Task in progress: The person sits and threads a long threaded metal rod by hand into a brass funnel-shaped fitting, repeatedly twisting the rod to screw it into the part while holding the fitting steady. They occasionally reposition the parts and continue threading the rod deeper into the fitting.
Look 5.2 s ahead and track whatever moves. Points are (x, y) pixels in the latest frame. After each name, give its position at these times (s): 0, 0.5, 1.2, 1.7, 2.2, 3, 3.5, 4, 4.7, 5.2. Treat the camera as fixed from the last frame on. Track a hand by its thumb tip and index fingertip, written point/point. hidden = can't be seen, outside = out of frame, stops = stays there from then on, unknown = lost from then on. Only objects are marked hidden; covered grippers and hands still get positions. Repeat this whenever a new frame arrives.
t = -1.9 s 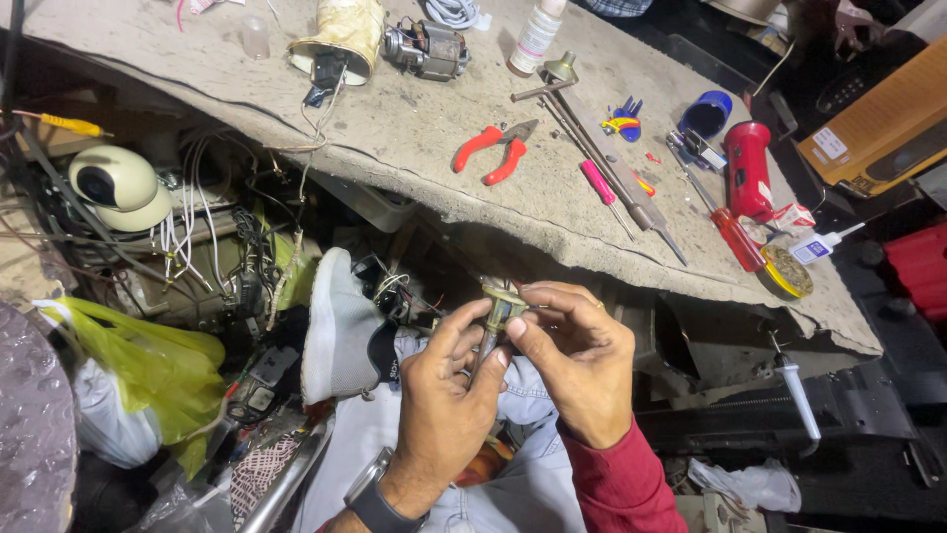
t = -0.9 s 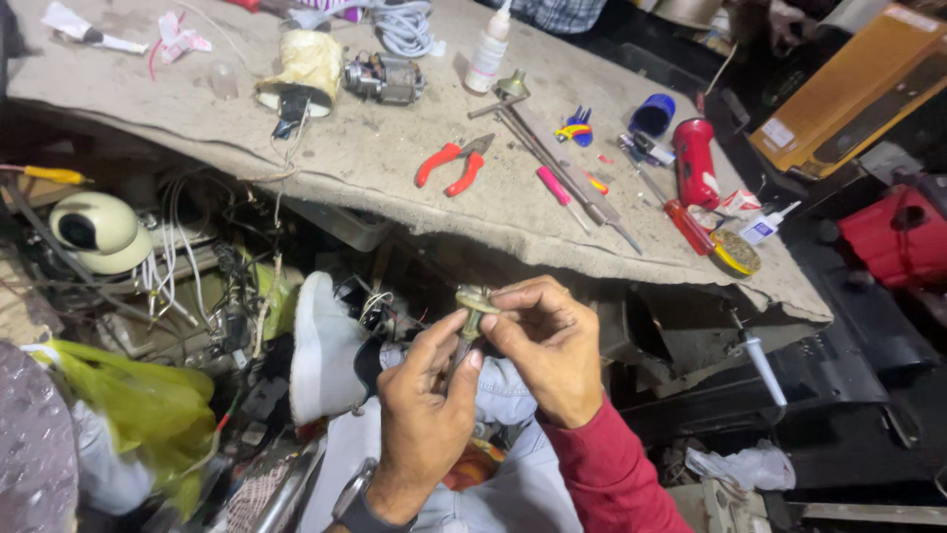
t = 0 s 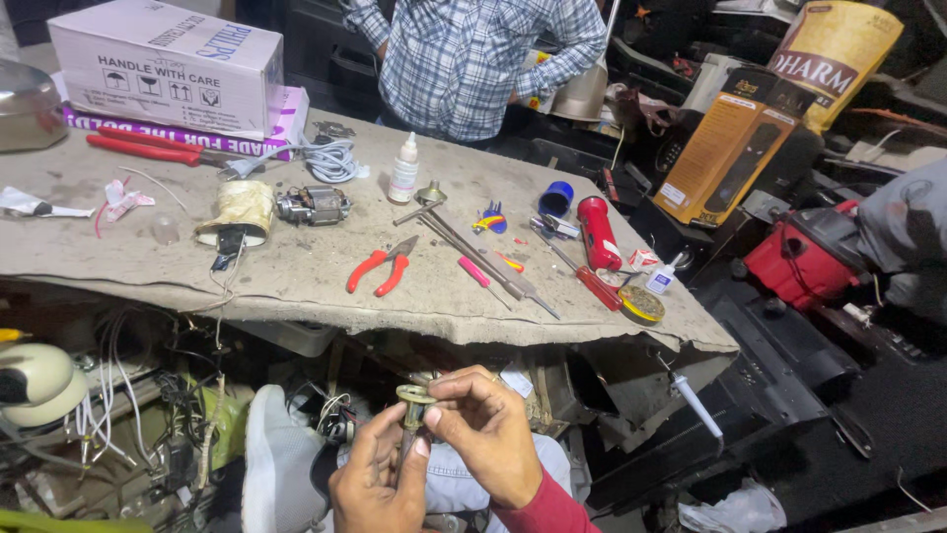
metal rod with brass funnel-shaped fitting: (413, 416) (407, 423) (375, 420) (401, 426) (395, 437) (411, 432) (413, 430) (402, 429) (385, 443) (381, 440)
left hand: (421, 440)/(401, 400) (418, 436)/(393, 404) (394, 425)/(355, 394) (410, 428)/(376, 393) (401, 422)/(371, 369) (425, 441)/(403, 385) (419, 445)/(404, 389) (412, 432)/(389, 377) (386, 419)/(360, 392) (374, 414)/(347, 392)
right hand: (431, 413)/(432, 394) (445, 424)/(453, 380) outside outside outside (426, 422)/(424, 392) (421, 417)/(420, 401) (444, 432)/(433, 402) (434, 512)/(401, 505) (431, 509)/(407, 497)

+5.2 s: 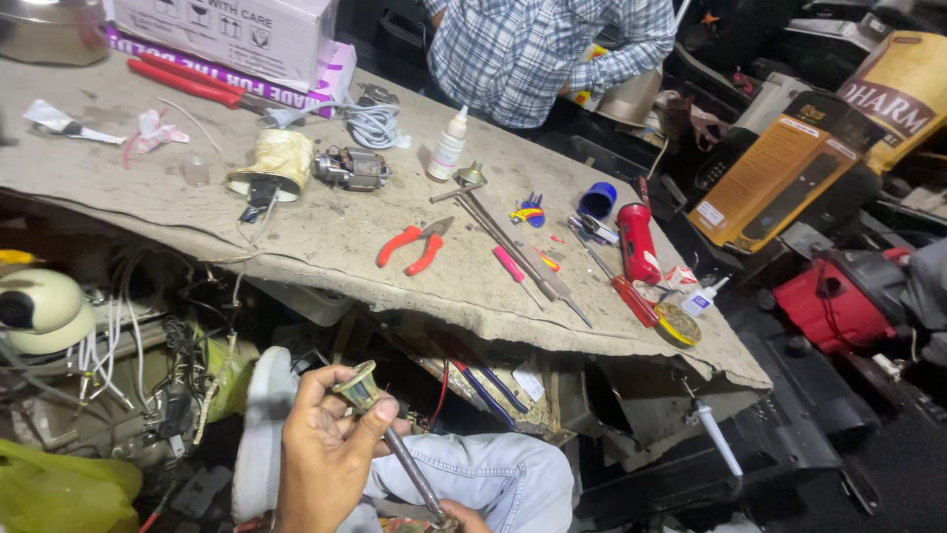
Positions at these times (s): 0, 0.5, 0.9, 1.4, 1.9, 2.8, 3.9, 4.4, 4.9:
metal rod with brass funnel-shaped fitting: (388, 431) (403, 432) (410, 442) (414, 434) (407, 439) (409, 436) (408, 448) (397, 401) (393, 418)
left hand: (387, 404)/(360, 375) (399, 406)/(372, 375) (418, 420)/(398, 387) (420, 430)/(406, 396) (417, 441)/(406, 405) (425, 421)/(405, 388) (423, 441)/(403, 408) (412, 400)/(390, 365) (394, 385)/(369, 350)
right hand: (430, 510)/(404, 492) outside/(448, 501) (438, 429)/(446, 390) (415, 407)/(418, 386) (418, 416)/(422, 396) (520, 492)/(500, 474) unknown

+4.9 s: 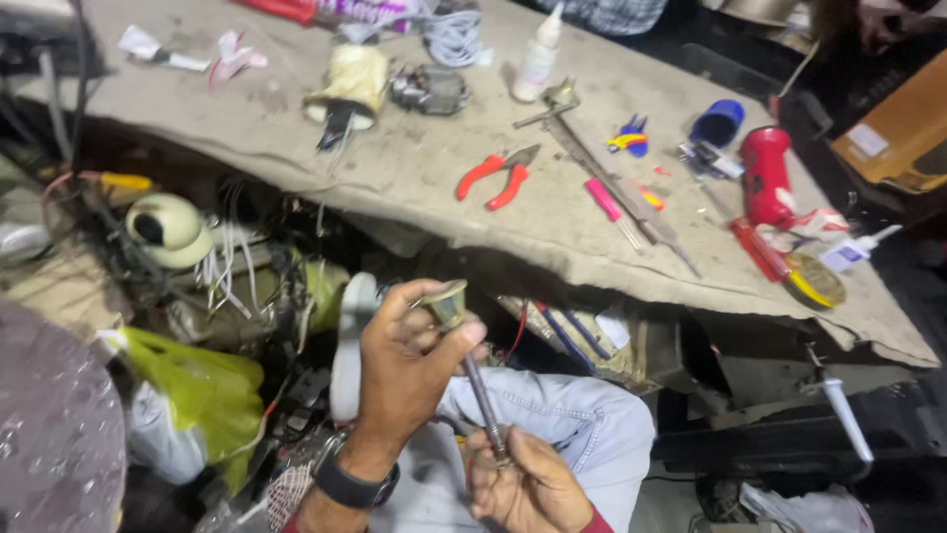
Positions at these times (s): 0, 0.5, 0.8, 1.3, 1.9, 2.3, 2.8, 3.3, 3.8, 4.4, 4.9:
metal rod with brass funnel-shaped fitting: (469, 360) (475, 362) (475, 363) (485, 380) (469, 361) (470, 365) (468, 354) (468, 363) (482, 377) stops
left hand: (471, 330)/(446, 290) (477, 333)/(451, 294) (480, 333)/(456, 296) (496, 358)/(481, 321) (465, 329)/(439, 294) (476, 337)/(452, 299) (478, 347)/(466, 311) (472, 355)/(467, 314) (488, 353)/(481, 317) (487, 341)/(467, 305) (487, 345)/(468, 310)
right hand: (524, 434)/(476, 444) (513, 456)/(495, 441) (504, 458)/(494, 434) (513, 347)/(521, 310) (493, 467)/(488, 440) (498, 459)/(500, 388) (476, 332)/(483, 300) (477, 330)/(475, 311) (492, 334)/(489, 312) (517, 469)/(482, 461) (520, 450)/(528, 392)

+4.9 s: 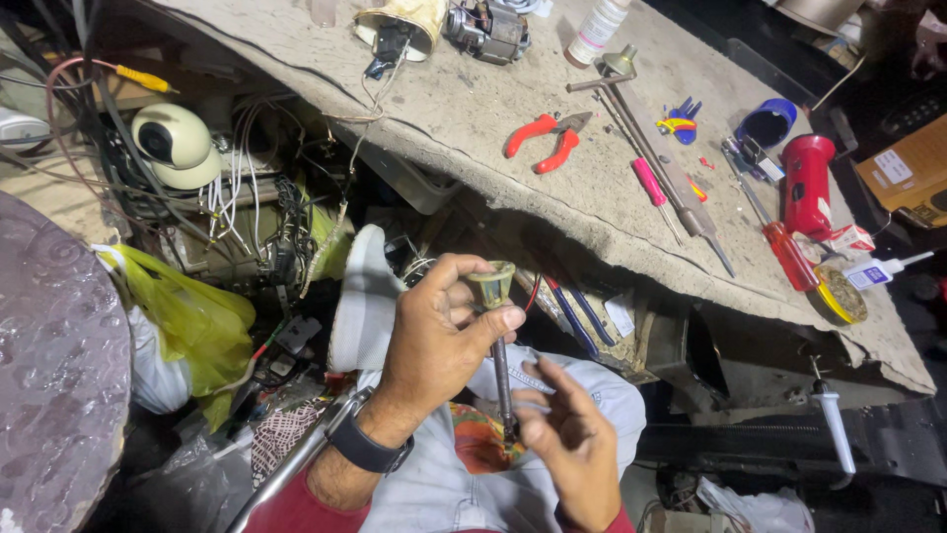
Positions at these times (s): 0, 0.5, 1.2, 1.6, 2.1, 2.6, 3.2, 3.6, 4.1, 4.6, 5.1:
metal rod with brass funnel-shaped fitting: (499, 345) (507, 355) (502, 359) (509, 367) (500, 347) (501, 354) (509, 370) (501, 374) (512, 381) (499, 351) (496, 352)
left hand: (515, 315)/(499, 276) (516, 328)/(512, 286) (516, 333)/(509, 295) (525, 345)/(515, 304) (515, 319)/(498, 276) (519, 324)/(505, 283) (522, 345)/(519, 303) (521, 347)/(519, 309) (533, 358)/(524, 315) (514, 324)/(500, 284) (513, 320)/(497, 282)
right hand: (527, 423)/(540, 368) (524, 315)/(543, 286) (522, 316)/(527, 298) (525, 319)/(535, 303) (536, 431)/(492, 430) (518, 449)/(508, 422) (531, 327)/(550, 310) (524, 329)/(539, 322) (535, 335)/(548, 321) (549, 389)/(511, 379) (509, 460)/(502, 440)

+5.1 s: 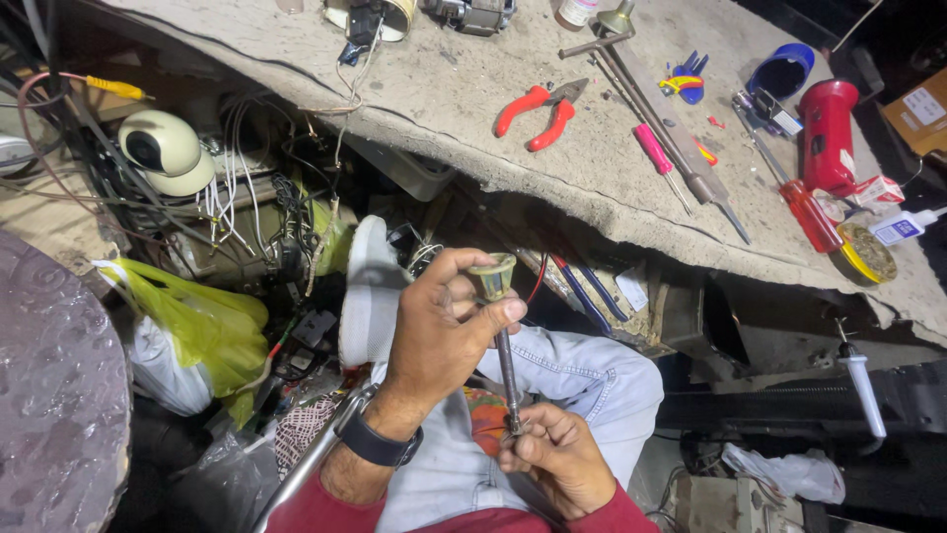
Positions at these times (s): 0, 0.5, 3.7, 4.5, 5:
metal rod with brass funnel-shaped fitting: (503, 338) (514, 354) (482, 317) (508, 332) (503, 329)
left hand: (516, 305)/(498, 267) (532, 327)/(518, 285) (499, 287)/(476, 243) (514, 297)/(493, 256) (507, 292)/(483, 250)
right hand: (525, 443)/(517, 423) (550, 322)/(560, 280) (489, 411)/(481, 400) (543, 432)/(515, 438) (516, 453)/(503, 443)

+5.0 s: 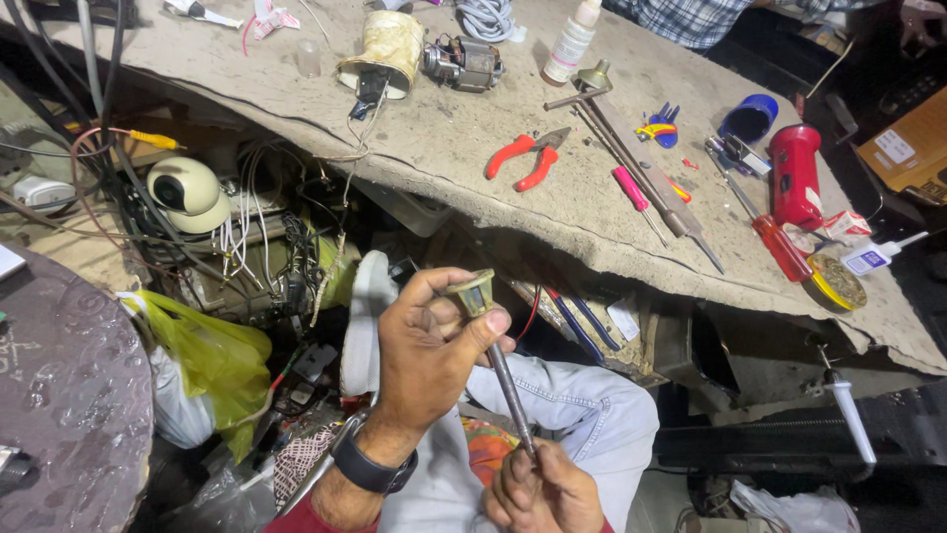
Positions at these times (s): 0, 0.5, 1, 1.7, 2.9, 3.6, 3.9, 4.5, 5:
metal rod with brass funnel-shaped fitting: (494, 355) (491, 333) (497, 343) (494, 339) (483, 333) (482, 333) (485, 332) (497, 329) (493, 333)
left hand: (497, 319)/(475, 281) (510, 327)/(507, 282) (534, 361)/(516, 346) (503, 351)/(520, 308) (506, 355)/(517, 333) (508, 339)/(498, 298) (504, 343)/(504, 323) (517, 349)/(502, 335) (518, 342)/(495, 335)
right hand: (509, 479)/(497, 469) (515, 431)/(509, 418) (520, 440)/(521, 424) (518, 435)/(506, 434) (501, 422)/(486, 424) (508, 423)/(496, 427) (508, 428)/(496, 428) (519, 424)/(506, 414) (553, 427)/(511, 442)

